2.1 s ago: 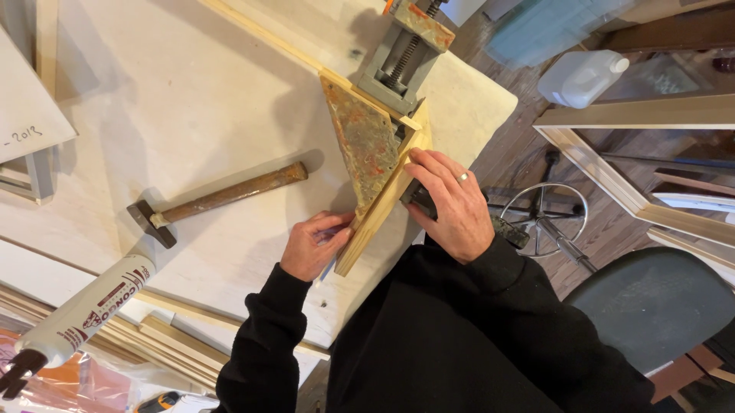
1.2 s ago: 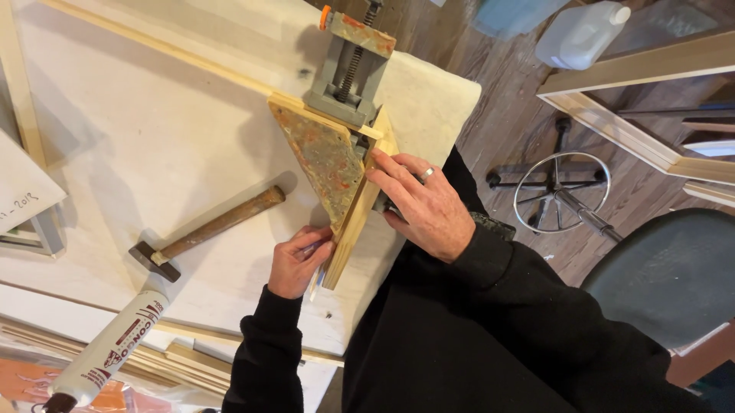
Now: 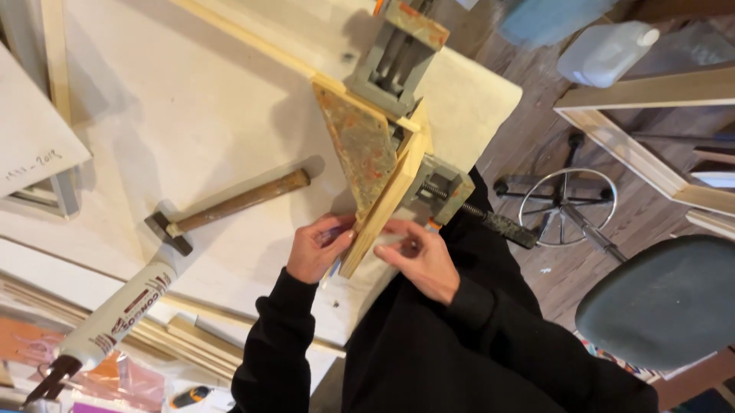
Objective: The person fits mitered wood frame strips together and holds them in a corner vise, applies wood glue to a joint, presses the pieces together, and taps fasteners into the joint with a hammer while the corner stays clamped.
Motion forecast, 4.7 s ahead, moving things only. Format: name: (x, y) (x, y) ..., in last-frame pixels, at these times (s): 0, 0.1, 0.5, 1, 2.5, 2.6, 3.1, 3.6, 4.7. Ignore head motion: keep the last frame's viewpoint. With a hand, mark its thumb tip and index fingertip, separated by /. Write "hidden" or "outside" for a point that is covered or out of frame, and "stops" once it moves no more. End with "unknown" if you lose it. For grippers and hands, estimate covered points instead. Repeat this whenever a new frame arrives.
black vise screw handle: (510, 231) (510, 231) (510, 231) (510, 231) (491, 221) (491, 218) (496, 216) (502, 214) (502, 214)
short mitered wood strip: (366, 208) (366, 211) (360, 214) (344, 213) (337, 219) (337, 218) (336, 210) (330, 212) (340, 179)
thick wooden spacer block: (385, 202) (384, 204) (383, 204) (402, 183) stops
left hand: (350, 237)/(354, 221) (349, 237)/(353, 222) (347, 238)/(351, 221) (345, 239)/(349, 222) (336, 240)/(339, 224) (336, 238)/(339, 224) (337, 237)/(340, 221) (333, 240)/(335, 221) (396, 173)/(396, 132)
right hand: (380, 256)/(381, 234) (374, 250)/(375, 228) (372, 243)/(371, 228) (381, 249)/(382, 228) (495, 205)/(471, 231) (497, 200)/(477, 221) (399, 142)/(434, 120) (484, 131)/(470, 120) (484, 153)/(481, 134)

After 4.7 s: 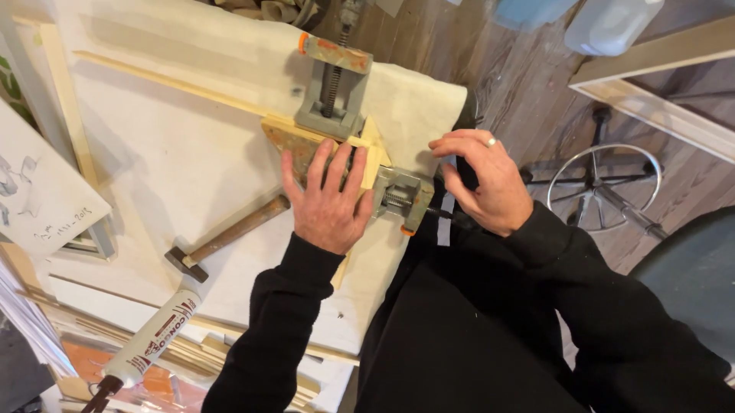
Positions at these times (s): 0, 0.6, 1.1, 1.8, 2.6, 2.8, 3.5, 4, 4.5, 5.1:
black vise screw handle: (469, 221) (469, 221) (474, 222) (474, 221) hidden hidden (446, 245) (484, 230) (478, 186) (484, 197)
black vise screw handle: (350, 11) (350, 11) (350, 11) (350, 11) (350, 11) (350, 11) (350, 11) (350, 11) outside outside
short mitered wood strip: (365, 184) (347, 223) (347, 228) (347, 222) (351, 189) stops
left hand: (368, 189)/(360, 151) (369, 192)/(360, 155) (362, 195)/(358, 154) (365, 197)/(360, 152) (362, 184)/(314, 126) (362, 186)/(311, 126) (358, 149)/(347, 141) (472, 223)/(476, 222) (478, 174)/(487, 180) (415, 247)/(411, 248)
right hand: (447, 167)/(438, 149) (461, 172)/(455, 163) (469, 217)/(467, 196) (471, 227)/(468, 216) (379, 178)/(382, 106) (375, 181)/(382, 108) (452, 162)/(452, 148) (364, 39)/(345, 5) outside outside

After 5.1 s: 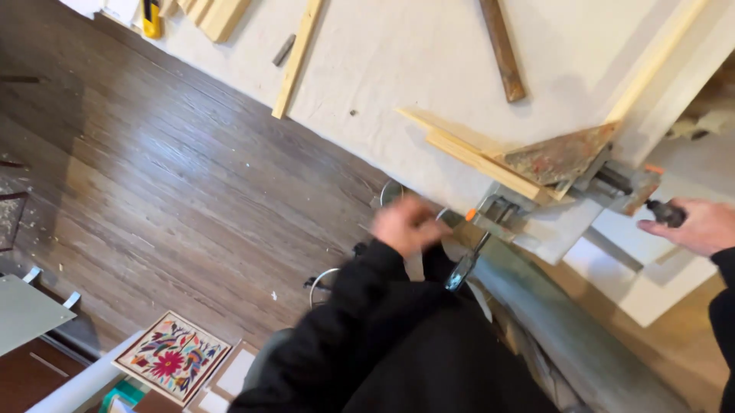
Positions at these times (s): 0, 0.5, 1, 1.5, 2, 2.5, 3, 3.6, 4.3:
black vise screw handle: (670, 215) (650, 206) stops
small metal V-nail: hidden hidden (336, 161) hidden hidden hidden (349, 197) (352, 194) (385, 175)
small clump of metal V-nails: (353, 112) (352, 137) (351, 171) hidden hidden hidden (361, 204) (361, 200) hidden
left hand: (439, 225)/(427, 215) (343, 107)/(344, 104) (331, 167)/(342, 159) (335, 176)/(353, 169) (332, 183)/(341, 183) (338, 188)/(345, 190) (349, 195)/(356, 195) (346, 189)/(355, 192) (342, 116)/(339, 112)
right hand: (646, 225)/(667, 218) (452, 215)/(458, 195) (330, 169)/(333, 149) (341, 181)/(341, 160) (336, 190)/(334, 167) (344, 197)/(344, 181) (346, 201)/(353, 188) (350, 200)/(357, 189) (394, 174)/(386, 178)

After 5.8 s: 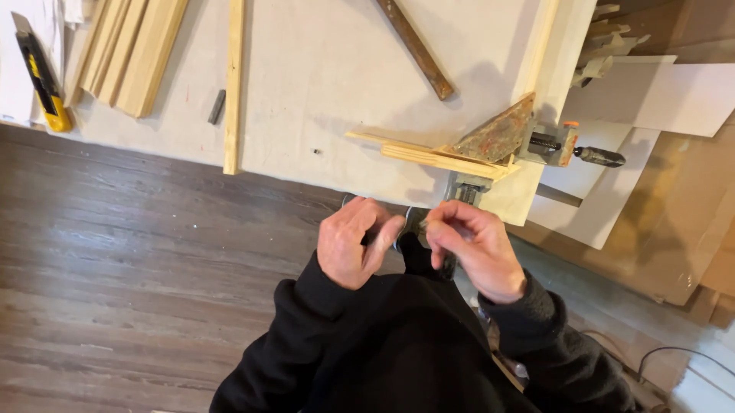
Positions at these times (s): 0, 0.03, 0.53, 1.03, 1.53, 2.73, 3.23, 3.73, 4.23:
wooden-handled hammer: (411, 40) (411, 40) (411, 40) (478, 87) (541, 131) (531, 145) (560, 219) (541, 221) (549, 219)
small metal V-nail: (424, 224) (421, 226) (458, 207) (487, 192) (511, 180) (509, 180) (508, 180) hidden hidden
left hand: (398, 224)/(385, 225) (403, 230)/(396, 219) (449, 231)/(447, 225) (502, 184)/(504, 177) (505, 183)/(503, 179) (504, 188)/(504, 182) (503, 189)/(503, 185) (501, 188)/(499, 187) (499, 188)/(498, 189)
right hand: (440, 227)/(434, 227) (437, 230)/(432, 228) (433, 147)/(443, 127) (480, 75)/(501, 84) (519, 177)/(541, 183) (515, 177)/(534, 178) (570, 262)/(579, 236) (558, 266)/(563, 234) (561, 265)/(568, 233)

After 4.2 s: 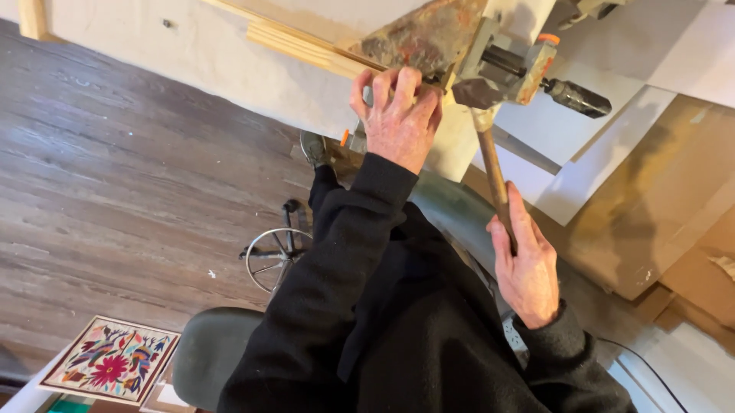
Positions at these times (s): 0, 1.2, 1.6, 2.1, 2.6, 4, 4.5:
wooden-handled hammer: (491, 161) (517, 169) (473, 158) (506, 151) (514, 159) outside outside
black vise screw handle: (579, 99) (579, 99) (579, 99) (579, 99) (579, 99) hidden (545, 94)
left hand: (435, 106)/(431, 104) (427, 101)/(442, 11) (417, 102)/(439, 7) (416, 98)/(433, 5) (417, 95)/(433, 7) (378, 200)/(352, 178) (381, 188)/(362, 195)
right hand: (493, 225)/(511, 183) (506, 232)/(513, 213) (484, 220)/(487, 207) (499, 215)/(503, 201) (496, 218)/(500, 204) outside (521, 118)/(543, 129)

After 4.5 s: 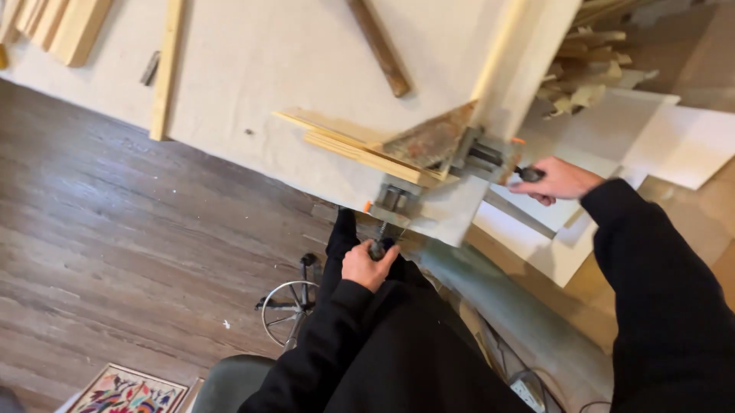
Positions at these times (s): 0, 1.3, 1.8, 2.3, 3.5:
black vise screw handle: (376, 251) (362, 267) (363, 270) (363, 275) (364, 264)
black vise screw handle: (533, 176) (544, 196) (545, 194) (548, 192) (541, 190)
left hand: (397, 249)/(380, 253) (362, 275)/(359, 267) (365, 275)/(367, 273) (351, 265)/(372, 279) (429, 173)/(420, 118)
right hand: (515, 193)/(535, 201) (555, 187)/(541, 199) (560, 184)/(557, 186) (548, 203)/(557, 201) (523, 196)/(533, 192)

